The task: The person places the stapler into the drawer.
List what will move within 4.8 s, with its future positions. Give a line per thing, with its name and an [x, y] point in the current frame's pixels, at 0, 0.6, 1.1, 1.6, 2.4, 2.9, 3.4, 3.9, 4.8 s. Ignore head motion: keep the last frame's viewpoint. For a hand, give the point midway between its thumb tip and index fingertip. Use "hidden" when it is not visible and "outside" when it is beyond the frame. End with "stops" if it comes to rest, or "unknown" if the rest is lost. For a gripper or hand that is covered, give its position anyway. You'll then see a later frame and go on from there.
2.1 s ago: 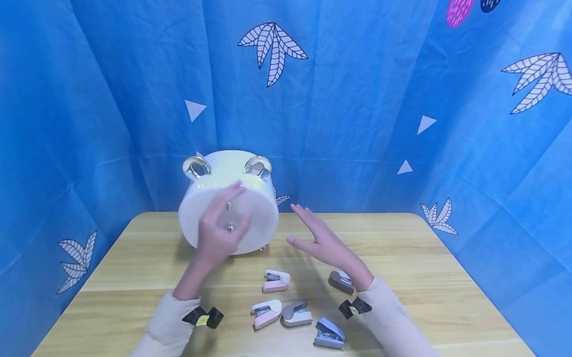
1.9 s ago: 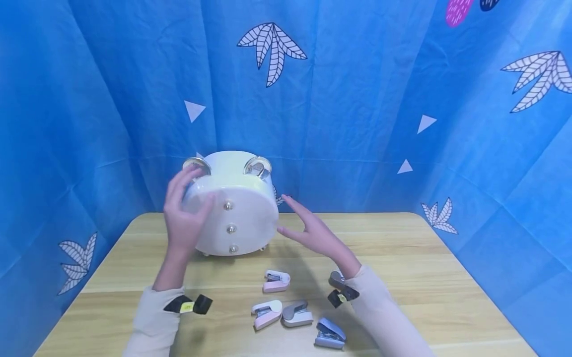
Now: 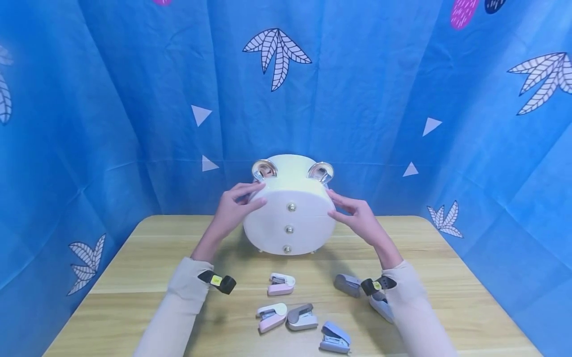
white drawer with arched front: [291, 205] [299, 203] [300, 203] [300, 203] [301, 203] [300, 203] [301, 207] [301, 215] [302, 227]
left hand: [260, 192] [269, 191] [270, 191] [261, 178] [268, 172] stops
right hand: [324, 203] [331, 201] [333, 200] [331, 200] [300, 210] [296, 206] [298, 211] [299, 225] [299, 246]

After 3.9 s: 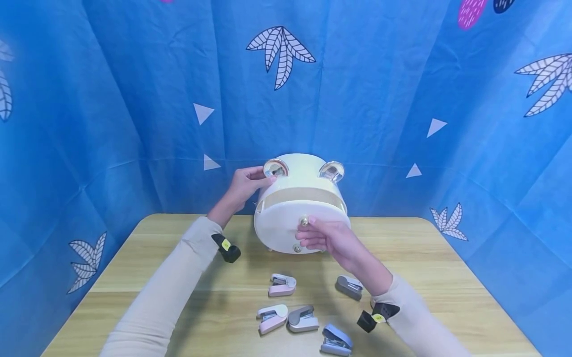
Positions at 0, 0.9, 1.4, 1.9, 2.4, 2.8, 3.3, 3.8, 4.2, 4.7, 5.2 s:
white drawer with arched front: [303, 214] [304, 227] stops
gray and white mini stapler: [349, 288] [349, 288] [349, 288] [349, 288] [349, 284] [350, 286] [350, 285] [354, 281] [364, 256] [366, 205] [335, 202]
right hand: [300, 225] [301, 246] [304, 252] [322, 278] [343, 281] [348, 285] [350, 286] [355, 283] [365, 260] [369, 210] [338, 202]

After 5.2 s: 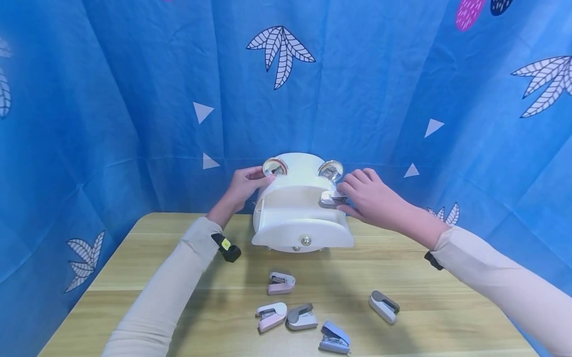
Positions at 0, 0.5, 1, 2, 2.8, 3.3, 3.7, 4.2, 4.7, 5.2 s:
gray and white mini stapler: [333, 200] [323, 207] [322, 211] stops
gray and white mini stapler: [384, 307] [384, 307] [384, 307] [384, 307] [384, 307] [384, 307] [384, 304] [382, 298] [382, 297] [382, 265]
right hand: [336, 201] [325, 206] [325, 209] [326, 205] [362, 239] [371, 282] [376, 303] [374, 300] [378, 301] [378, 270]

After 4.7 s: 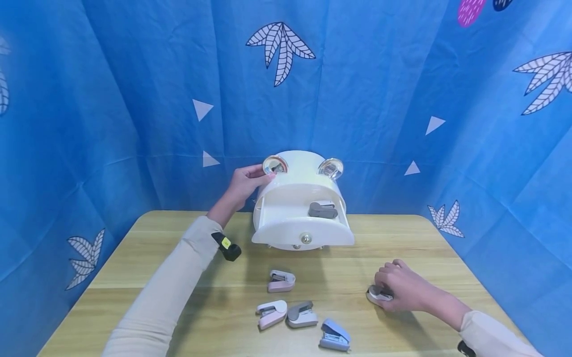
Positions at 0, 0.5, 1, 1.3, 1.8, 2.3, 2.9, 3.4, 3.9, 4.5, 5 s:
gray and white mini stapler: [381, 295] [382, 263] [378, 225] [367, 203] [323, 193] [297, 195] [288, 198] [285, 204] [280, 208] [280, 202] [280, 202]
right hand: [378, 298] [378, 267] [373, 228] [362, 207] [323, 194] [296, 197] [286, 200] [282, 205] [283, 204] [283, 203] [292, 203]

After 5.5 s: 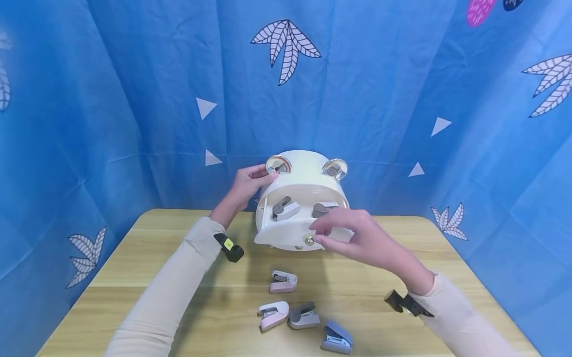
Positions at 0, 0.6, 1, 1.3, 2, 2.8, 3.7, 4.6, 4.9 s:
white drawer with arched front: [305, 224] [305, 224] [308, 226] [308, 225] [307, 223] [306, 209] [306, 202] stops
right hand: [310, 237] [310, 258] [307, 246] [305, 245] [304, 237] [302, 216] [303, 206] [310, 222] [304, 230]

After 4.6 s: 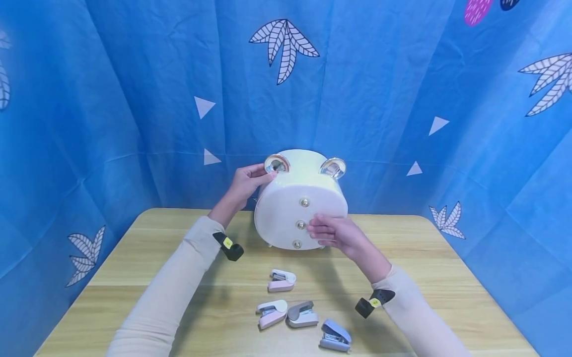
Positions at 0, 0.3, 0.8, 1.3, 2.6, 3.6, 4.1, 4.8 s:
white rectangular drawer: [300, 225] [300, 225] [300, 225] [300, 228] [304, 245] stops
right hand: [309, 220] [302, 229] [295, 226] [294, 232] [299, 262] [311, 310] [320, 330] [327, 326]

